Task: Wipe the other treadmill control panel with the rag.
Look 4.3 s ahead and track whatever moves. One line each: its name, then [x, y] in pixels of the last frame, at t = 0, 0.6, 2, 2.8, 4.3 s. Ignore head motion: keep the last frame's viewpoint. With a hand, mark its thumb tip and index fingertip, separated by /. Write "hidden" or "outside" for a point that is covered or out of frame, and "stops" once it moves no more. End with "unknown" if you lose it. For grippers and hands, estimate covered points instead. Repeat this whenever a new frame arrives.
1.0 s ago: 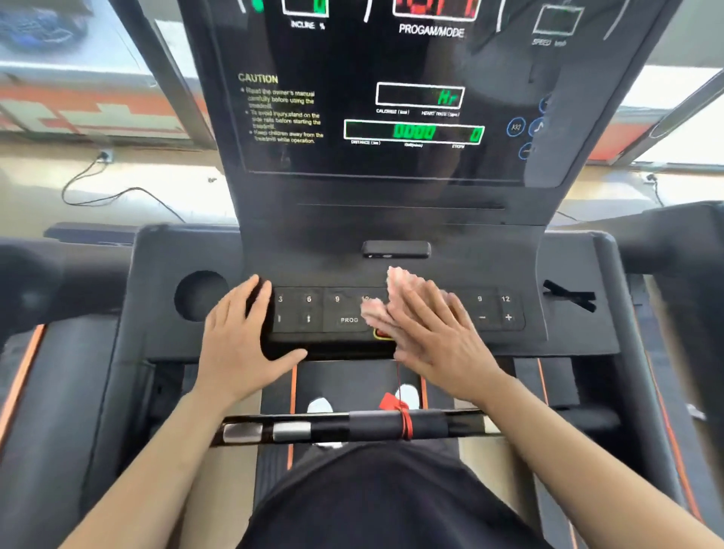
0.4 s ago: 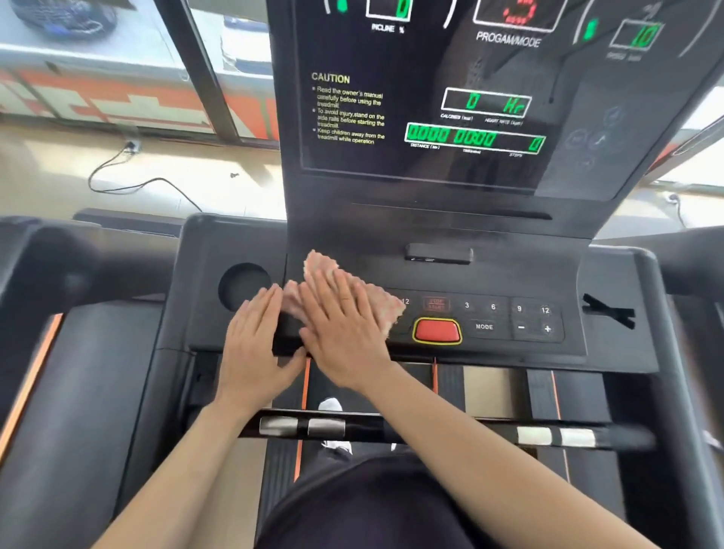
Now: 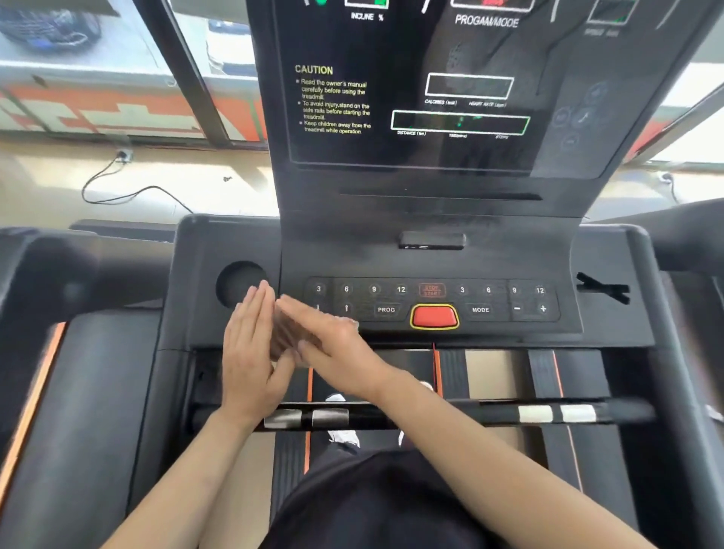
pink rag: [287, 333] [311, 326] [551, 295] [463, 359] [400, 386]
left hand: [289, 343]/[272, 292] [300, 288]/[294, 288] [556, 326]/[571, 308] [458, 362]/[460, 347] [409, 386]/[393, 370]
right hand: [311, 344]/[285, 302] [508, 350]/[504, 328] [560, 351]/[584, 315] [480, 387]/[494, 338] [436, 389]/[438, 333]

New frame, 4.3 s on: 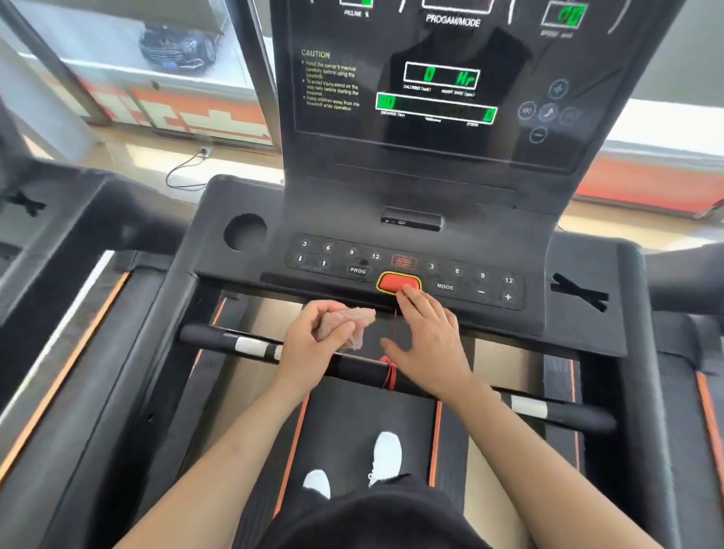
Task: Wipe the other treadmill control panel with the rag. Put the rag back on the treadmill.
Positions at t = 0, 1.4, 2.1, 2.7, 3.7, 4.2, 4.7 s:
pink rag: [346, 325] outside outside hidden outside outside outside
left hand: [353, 324]/[344, 312] outside outside unknown
right hand: [383, 341]/[397, 295] outside outside unknown

